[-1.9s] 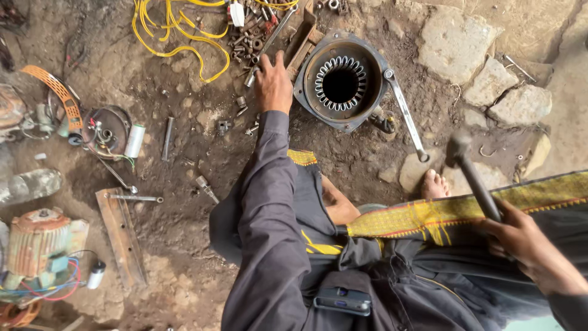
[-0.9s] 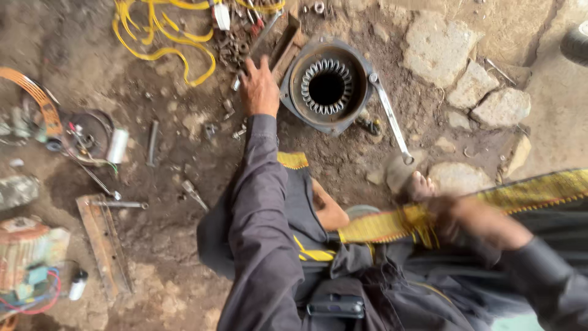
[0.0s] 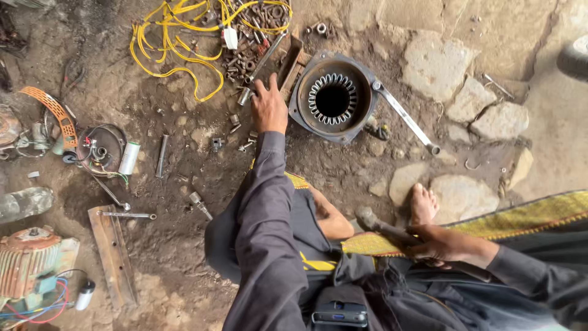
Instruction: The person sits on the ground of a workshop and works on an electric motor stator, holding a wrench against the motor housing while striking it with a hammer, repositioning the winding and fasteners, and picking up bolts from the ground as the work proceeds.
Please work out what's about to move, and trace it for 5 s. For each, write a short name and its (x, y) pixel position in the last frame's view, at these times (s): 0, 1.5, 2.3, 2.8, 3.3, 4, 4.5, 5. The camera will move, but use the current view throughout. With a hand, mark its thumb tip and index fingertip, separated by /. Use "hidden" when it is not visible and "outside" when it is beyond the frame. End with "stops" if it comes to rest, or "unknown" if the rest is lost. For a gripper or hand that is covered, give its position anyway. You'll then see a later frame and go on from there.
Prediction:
steel-handled hammer: (409, 241) (429, 183) (486, 148) (515, 151) (460, 211) (407, 180) (374, 173) (374, 173)
left hand: (274, 94)/(272, 74) (359, 118)/(358, 112) (359, 131)/(360, 121) (360, 125)/(361, 118) (361, 125)/(361, 120) (361, 127)/(360, 115) (251, 83)/(250, 78) (250, 63)/(264, 66)
right hand: (418, 246)/(411, 233) (428, 167)/(428, 172) (497, 180)/(493, 165) (503, 182)/(487, 166) (504, 211)/(478, 195) (422, 185)/(409, 174) (377, 81)/(388, 60) (357, 78)/(373, 79)

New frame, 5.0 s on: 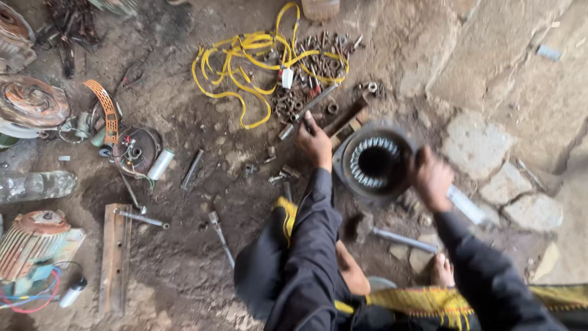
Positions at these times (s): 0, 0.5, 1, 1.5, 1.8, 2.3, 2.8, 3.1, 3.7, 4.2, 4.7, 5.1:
steel-handled hammer: (395, 237) (395, 237) (395, 237) (395, 237) (395, 237) (395, 237) (395, 237) (386, 236) (390, 244) (519, 225) (494, 220) (511, 171)
long silver ring wrench: (455, 196) (452, 201) (438, 201) (434, 214) (440, 218) (460, 177) (462, 158) (466, 152) (471, 146) (473, 146) (473, 143) (474, 137)
motor stator housing: (376, 164) (379, 170) (384, 161) (374, 162) (372, 163) (383, 151) (408, 140) (380, 149) (382, 150) (384, 148) (387, 150) (389, 145)
left hand: (307, 114)/(318, 118) (391, 140)/(388, 124) (412, 198)/(394, 179) (402, 193)/(390, 190) (406, 193)/(395, 195) (416, 177)/(405, 179) (456, 163)/(431, 146) (434, 157)/(420, 144) (432, 152)/(420, 133) (432, 148)/(424, 137) (433, 149)/(425, 137) (437, 142)/(426, 135)
right hand: (405, 148)/(419, 152) (526, 219)/(524, 210) (531, 235)/(506, 210) (528, 247)/(507, 220) (530, 238)/(514, 226) (534, 155)/(528, 160) (551, 139)/(522, 136) (408, 226)/(417, 212) (399, 259)/(410, 269) (512, 191)/(513, 206) (510, 203)/(511, 211) (512, 168)/(514, 174)

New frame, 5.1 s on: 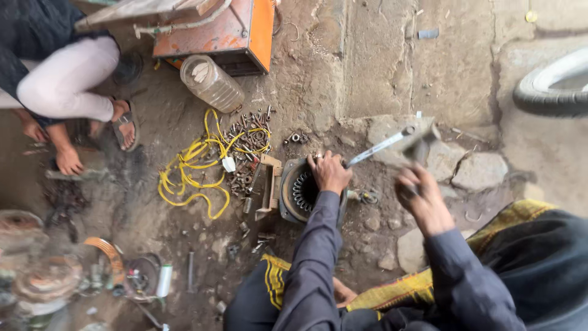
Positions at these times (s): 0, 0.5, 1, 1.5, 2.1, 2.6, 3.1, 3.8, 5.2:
steel-handled hammer: (418, 161) (393, 149) (463, 219) (435, 180) (432, 172) (392, 140) (369, 119) (358, 117) (336, 114)
long silver ring wrench: (376, 148) (370, 150) (378, 145) (374, 136) (369, 132) (363, 125) (356, 120) (349, 112) (326, 106)
left hand: (351, 166)/(342, 164) (361, 156)/(346, 156) (363, 156)/(347, 159) (358, 149)/(343, 153) (355, 144)/(342, 149) (350, 138)/(338, 143) (345, 137)/(337, 144) (342, 132)/(332, 138) (329, 125)/(325, 134)
right hand: (409, 163)/(413, 166) (383, 158)/(387, 164) (444, 196)/(447, 204) (425, 166)/(433, 174) (422, 166)/(426, 171) (382, 149)/(384, 152) (365, 133)/(367, 137) (361, 130)/(361, 130) (340, 137)/(337, 134)

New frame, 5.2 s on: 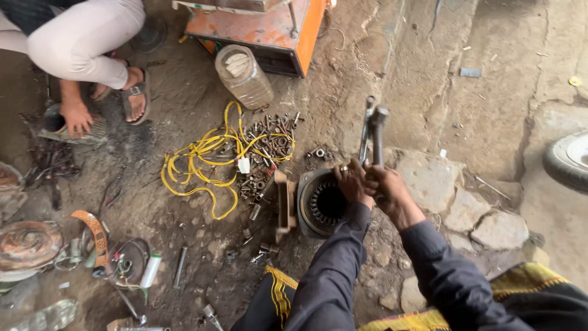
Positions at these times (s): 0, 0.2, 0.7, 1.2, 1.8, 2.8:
steel-handled hammer: (378, 147) (426, 159) (390, 177) (479, 216) (488, 287) (482, 304)
long silver ring wrench: (366, 133) (367, 132) (369, 130) (356, 124) (392, 171) (392, 173)
motor stator housing: (326, 203) (327, 202) (328, 200) (330, 195) (331, 225) (336, 220)
left hand: (368, 157)/(360, 164) (366, 156)/(360, 162) (368, 155)/(360, 161) (361, 152)/(350, 149) (385, 213)/(377, 202) (403, 251)/(395, 245)
right hand: (379, 174)/(376, 170) (424, 170)/(419, 171) (403, 157)/(402, 158) (474, 231)/(476, 236) (486, 308)/(487, 311) (484, 326)/outside

